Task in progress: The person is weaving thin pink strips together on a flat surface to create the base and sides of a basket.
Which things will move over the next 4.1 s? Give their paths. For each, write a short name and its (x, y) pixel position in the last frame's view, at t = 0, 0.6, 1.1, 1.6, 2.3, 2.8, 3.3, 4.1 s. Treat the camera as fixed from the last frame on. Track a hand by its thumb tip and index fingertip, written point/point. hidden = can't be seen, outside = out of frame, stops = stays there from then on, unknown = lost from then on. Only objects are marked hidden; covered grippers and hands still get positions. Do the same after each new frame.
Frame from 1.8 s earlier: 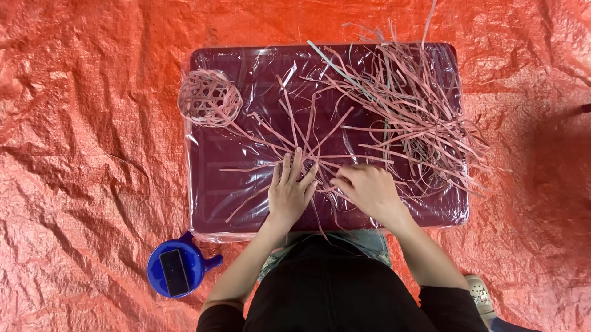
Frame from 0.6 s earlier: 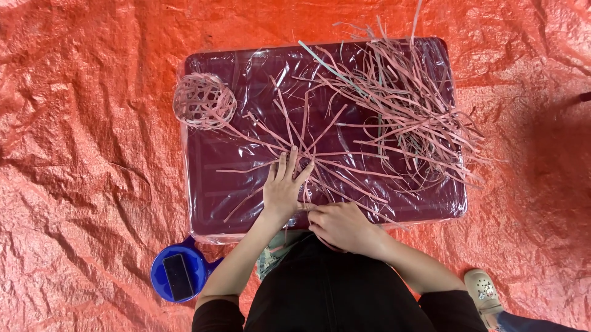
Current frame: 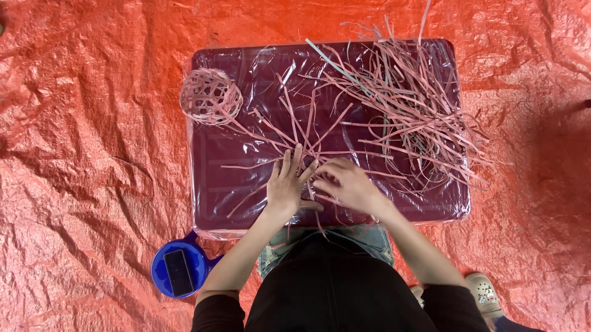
left hand: (320, 211)/(316, 162) (323, 213)/(315, 162) (324, 214)/(311, 161) (245, 125)/(226, 106) (271, 121)/(279, 108) (308, 160)/(328, 145) (305, 159)/(322, 143) (303, 163)/(311, 141)
right hand: (315, 183)/(316, 176) (322, 167)/(312, 156) (324, 169)/(306, 154) (323, 172)/(308, 155) (323, 171)/(307, 155) (322, 172)/(309, 156) (330, 171)/(317, 155) (326, 182)/(326, 177)

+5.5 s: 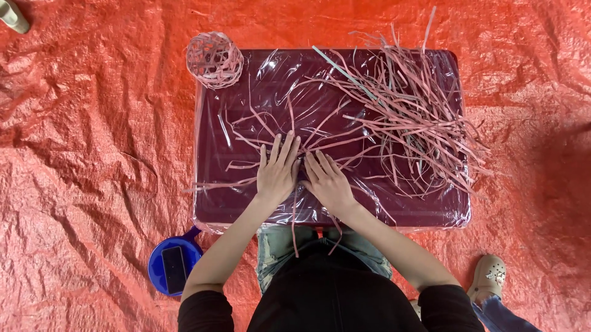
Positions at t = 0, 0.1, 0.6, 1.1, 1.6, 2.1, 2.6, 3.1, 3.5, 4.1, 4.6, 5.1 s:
left hand: (298, 161)/(300, 138) (298, 162)/(297, 139) (293, 169)/(283, 147) (300, 170)/(291, 150) (294, 173)/(288, 157) (296, 171)/(289, 154) (293, 172)/(287, 155) (289, 169)/(288, 155) (290, 171)/(300, 154) stops
right hand: (301, 183)/(306, 161) (303, 182)/(306, 161) (305, 181)/(299, 162) (302, 184)/(301, 164) (305, 158)/(297, 151) (300, 153)/(300, 155) (306, 155)/(301, 151) (340, 170)/(332, 163) (342, 182)/(333, 163) (429, 143)/(427, 132) (417, 130)/(434, 113) (427, 124)/(433, 119)

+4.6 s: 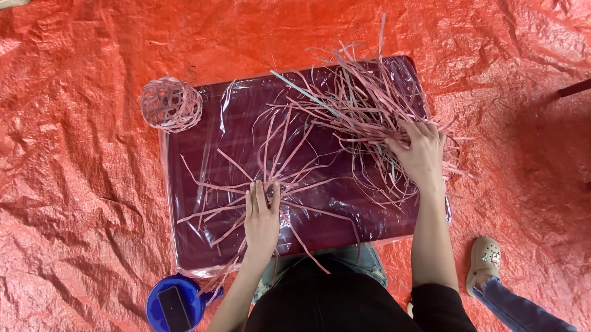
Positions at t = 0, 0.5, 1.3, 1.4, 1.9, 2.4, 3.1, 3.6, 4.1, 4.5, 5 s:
thin pink strip: hidden hidden hidden hidden hidden (385, 60) (398, 89) (456, 79) (448, 67) (425, 77) hidden
right hand: (386, 140)/(399, 122) (394, 134)/(399, 128) (400, 132)/(407, 126) (400, 133)/(407, 127) (441, 126)/(447, 119) (417, 143)/(418, 143) (406, 103)/(408, 98) (476, 93)/(467, 93) (482, 107)/(474, 103) (466, 120)/(457, 111) (438, 110)/(437, 102)

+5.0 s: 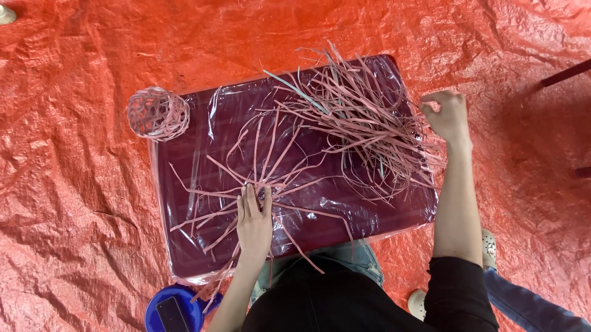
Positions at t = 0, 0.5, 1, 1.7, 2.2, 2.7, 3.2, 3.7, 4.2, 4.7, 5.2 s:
bunch of loose pink strips: (364, 123) (364, 123) (364, 123) (364, 116) (366, 110) (365, 107) (362, 113) stops
right hand: (420, 107)/(418, 100) (464, 87)/(457, 78) (420, 106)/(415, 99) (377, 136)/(378, 121) (393, 116)/(397, 105) (375, 98)/(378, 87) (379, 91)/(373, 76) (397, 97)/(390, 87) (387, 92)/(382, 79) (377, 106)/(379, 104) (385, 111)/(383, 106)

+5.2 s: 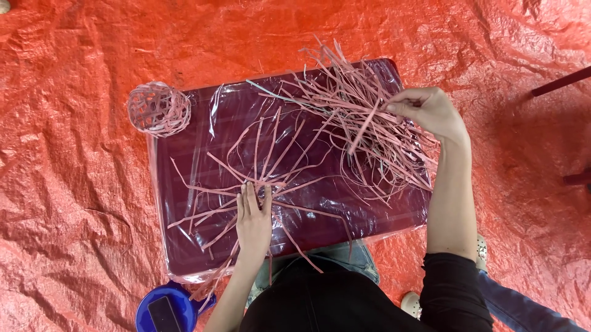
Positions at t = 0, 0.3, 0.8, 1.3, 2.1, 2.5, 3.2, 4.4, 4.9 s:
thin pink strip: (377, 109) (383, 110) (384, 108) (387, 122) (406, 139) hidden hidden hidden hidden
thin pink strip: hidden hidden hidden hidden hidden hidden (345, 100) (238, 210) (286, 157)
right hand: (388, 110)/(386, 105) (392, 114)/(384, 109) (393, 114)/(383, 109) (388, 121)/(374, 114) (410, 155)/(400, 142) (363, 168)/(359, 162) (345, 90)/(351, 95) (236, 211)/(225, 211) (284, 167)/(277, 162)

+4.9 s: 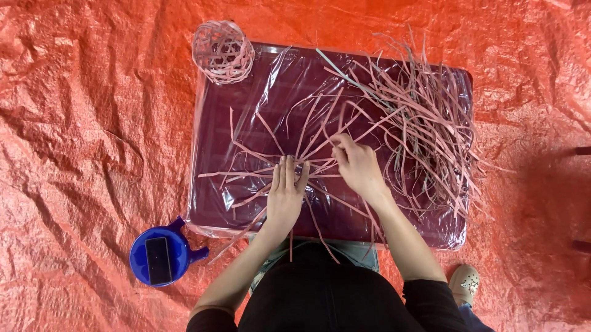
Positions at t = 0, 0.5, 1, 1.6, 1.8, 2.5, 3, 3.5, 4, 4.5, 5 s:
thin pink strip: (340, 140) (335, 156) (340, 154) (346, 152) (336, 149) (330, 147) (324, 161) (331, 181) (319, 168) (311, 164) (311, 164)
right hand: (335, 151)/(328, 143) (333, 166)/(323, 163) (331, 164)/(331, 161) (339, 164)/(338, 165) (328, 160)/(327, 158) (311, 160)/(308, 158) (312, 178)/(309, 160) (342, 193)/(335, 186) (318, 175)/(315, 169) (310, 170)/(306, 165) (310, 169)/(305, 162)

